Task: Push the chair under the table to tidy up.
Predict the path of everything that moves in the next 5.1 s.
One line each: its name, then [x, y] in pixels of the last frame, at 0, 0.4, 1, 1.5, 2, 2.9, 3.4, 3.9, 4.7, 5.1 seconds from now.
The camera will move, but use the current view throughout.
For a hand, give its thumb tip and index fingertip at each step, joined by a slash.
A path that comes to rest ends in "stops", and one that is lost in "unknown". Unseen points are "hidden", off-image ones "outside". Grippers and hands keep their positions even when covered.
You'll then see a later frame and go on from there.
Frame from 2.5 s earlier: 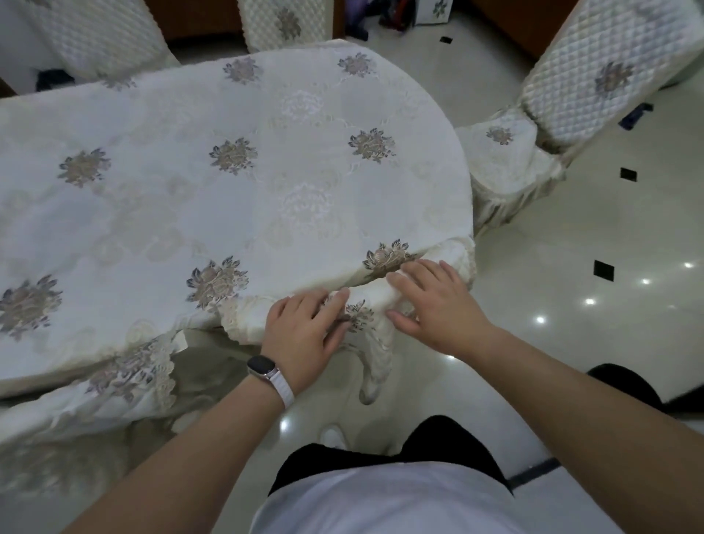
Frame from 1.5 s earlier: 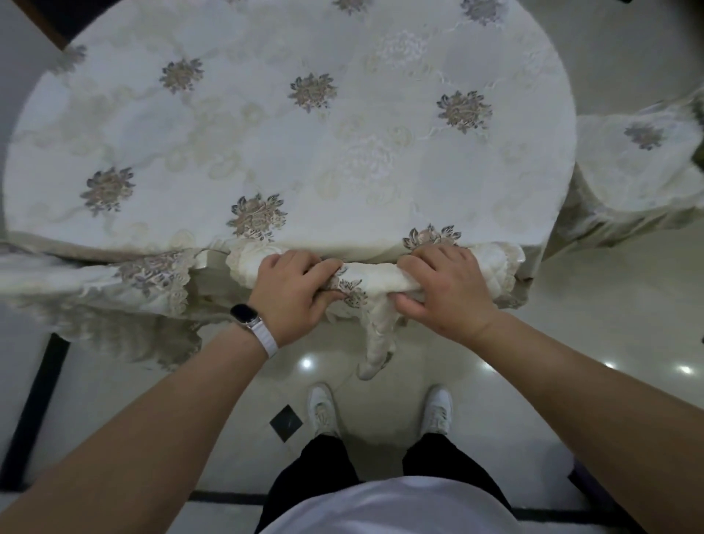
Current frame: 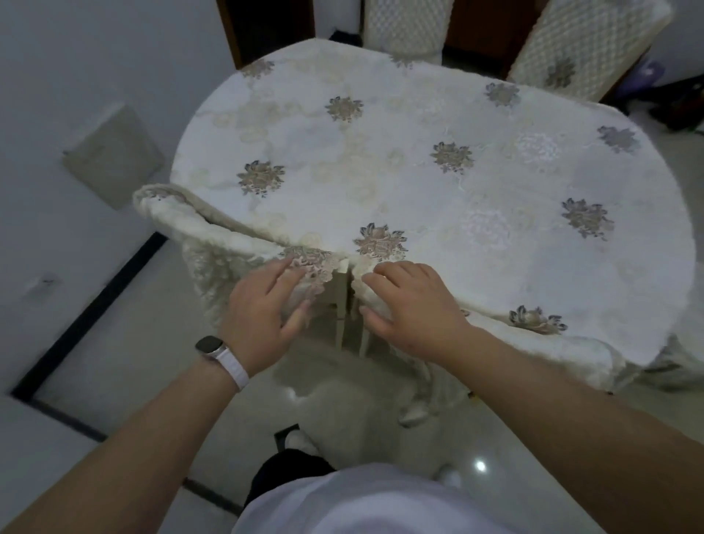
left hand: [303, 302]/[301, 273] [182, 276]/[181, 246] [24, 235]/[15, 212] outside outside outside outside outside outside outside
right hand: [368, 307]/[372, 285] [238, 286]/[254, 263] [89, 218]/[100, 201] [36, 144]/[45, 132] outside outside outside outside outside outside

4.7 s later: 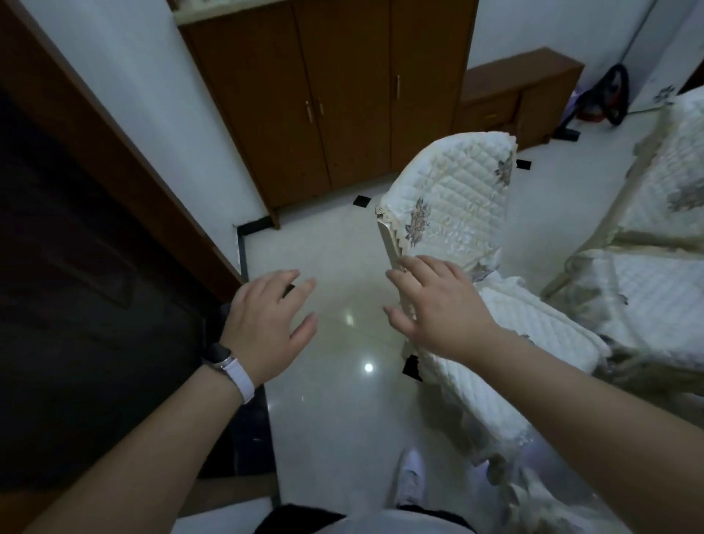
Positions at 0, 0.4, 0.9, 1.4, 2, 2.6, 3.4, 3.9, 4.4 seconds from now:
chair with cream quilted cover: [468, 242] [468, 242] [468, 242] [468, 242] [468, 242] [468, 242] [468, 242] [450, 249] [459, 251]
left hand: [310, 315]/[307, 286] [312, 243]/[311, 222] [269, 154]/[274, 144] [295, 115]/[302, 109] [385, 66]/[395, 59] [451, 64]/[468, 64] [439, 120]/[458, 130] [440, 141]/[461, 150] [458, 138]/[474, 151]
right hand: [391, 308]/[398, 279] [375, 236]/[384, 219] [320, 154]/[335, 145] [333, 122]/[347, 119] [406, 85]/[420, 87] [446, 92]/[463, 101] [404, 148]/[412, 166] [408, 163]/[418, 182] [423, 170]/[426, 181]

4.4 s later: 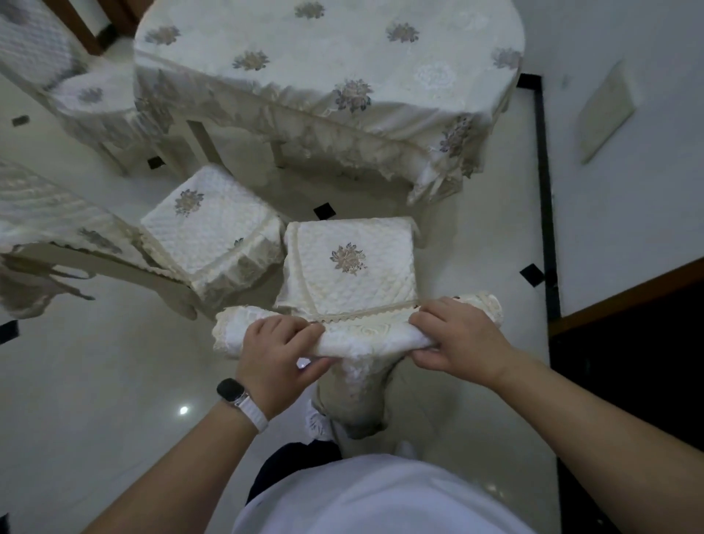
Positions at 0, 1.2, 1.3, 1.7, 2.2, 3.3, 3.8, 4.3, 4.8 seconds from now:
chair with cream quilted cover: [354, 325] [332, 222] [336, 215] [352, 193] [364, 174] [372, 142] [374, 141] [367, 137] [306, 142]
left hand: [334, 349]/[317, 328] [287, 186]/[282, 178] [293, 176]/[287, 168] [320, 149]/[315, 141] [342, 122]/[336, 117] [357, 85]/[352, 87] [358, 87]/[352, 86] [340, 95]/[338, 83] [216, 132]/[212, 119]
right hand: [413, 346]/[421, 327] [351, 196]/[362, 186] [355, 186]/[366, 177] [380, 156]/[389, 150] [396, 132]/[404, 128] [403, 105]/[411, 96] [405, 95]/[413, 97] [392, 88]/[399, 84] [275, 118]/[279, 104]

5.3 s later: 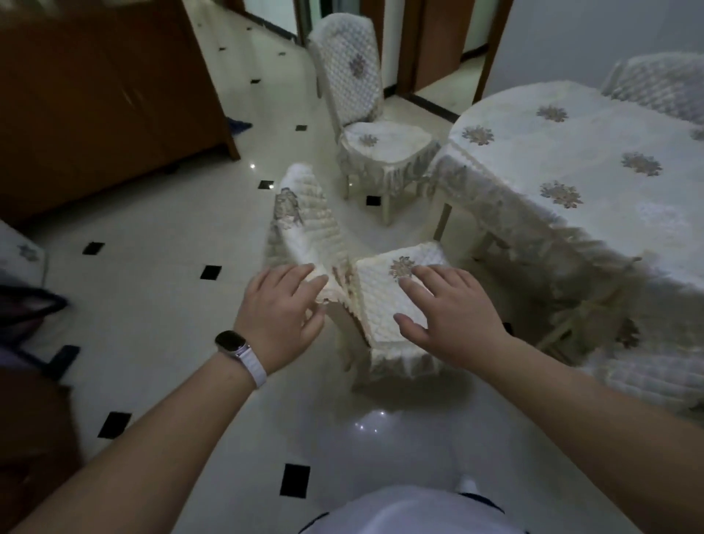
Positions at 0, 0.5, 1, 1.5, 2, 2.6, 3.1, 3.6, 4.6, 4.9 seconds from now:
chair with cream quilted cover: [341, 275] [341, 275] [341, 275] [341, 275] [349, 291] [338, 283] [365, 272] [398, 265] [458, 243] [472, 241]
left hand: [318, 306]/[318, 282] [226, 259]/[225, 239] [235, 185]/[238, 173] [270, 164]/[282, 155] [269, 185]/[290, 183] [282, 193]/[297, 194] [316, 187]/[330, 185] [360, 182]/[375, 182] [446, 169]/[453, 169] [467, 177]/[471, 173]
right hand: [401, 313]/[411, 285] [288, 258]/[296, 239] [276, 193]/[286, 182] [283, 194]/[300, 189] [270, 225]/[294, 220] [284, 234]/[302, 238] [325, 238]/[343, 234] [377, 232]/[396, 229] [475, 214]/[494, 210] [506, 216]/[521, 214]

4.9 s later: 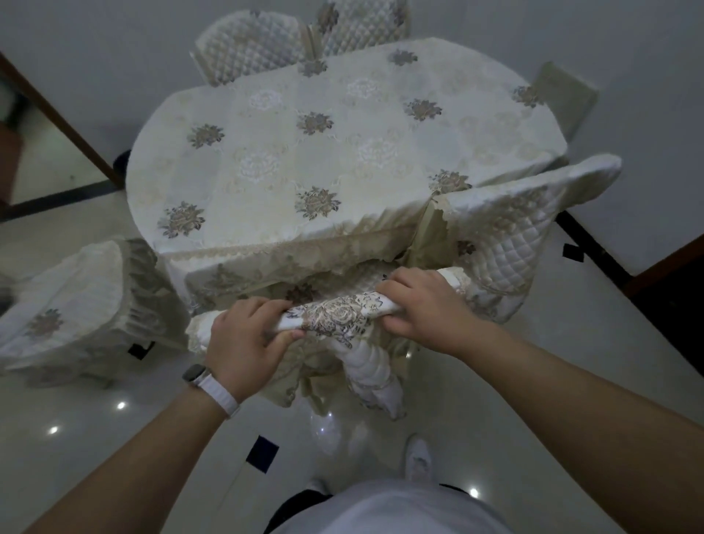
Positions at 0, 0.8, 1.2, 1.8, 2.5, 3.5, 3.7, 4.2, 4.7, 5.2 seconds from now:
chair with cream quilted cover: [339, 328] [349, 288] [343, 268] [344, 260] [347, 256] [297, 281] [297, 281] [297, 281] hidden hidden
left hand: [300, 327]/[285, 308] [322, 278]/[304, 269] [314, 260]/[301, 253] [317, 256]/[302, 249] [314, 259]/[302, 247] [119, 369]/[113, 344] outside outside outside outside
right hand: [385, 318]/[382, 294] [391, 263]/[386, 249] [378, 248]/[373, 231] [379, 246]/[370, 225] [378, 245]/[370, 226] [199, 334]/[203, 304] [61, 416]/[72, 375] outside outside outside

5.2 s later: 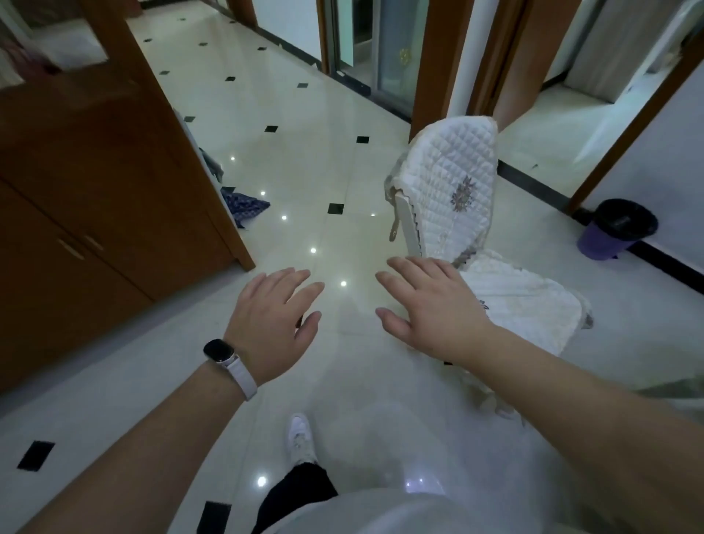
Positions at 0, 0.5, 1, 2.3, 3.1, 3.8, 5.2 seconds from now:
chair with cream quilted cover: [468, 242] [468, 242] [468, 242] [468, 242] [468, 242] [441, 248] [520, 272]
left hand: [313, 312]/[313, 288] [245, 204]/[253, 191] [291, 135]/[296, 127] [414, 59]/[426, 60] [442, 103]/[454, 111] [448, 119]/[459, 130] [551, 126]/[565, 136]
right hand: [384, 307]/[388, 278] [298, 202]/[313, 187] [334, 140]/[347, 135] [419, 77]/[435, 85] [433, 123]/[445, 136] [421, 137]/[431, 145] [522, 150]/[536, 162]

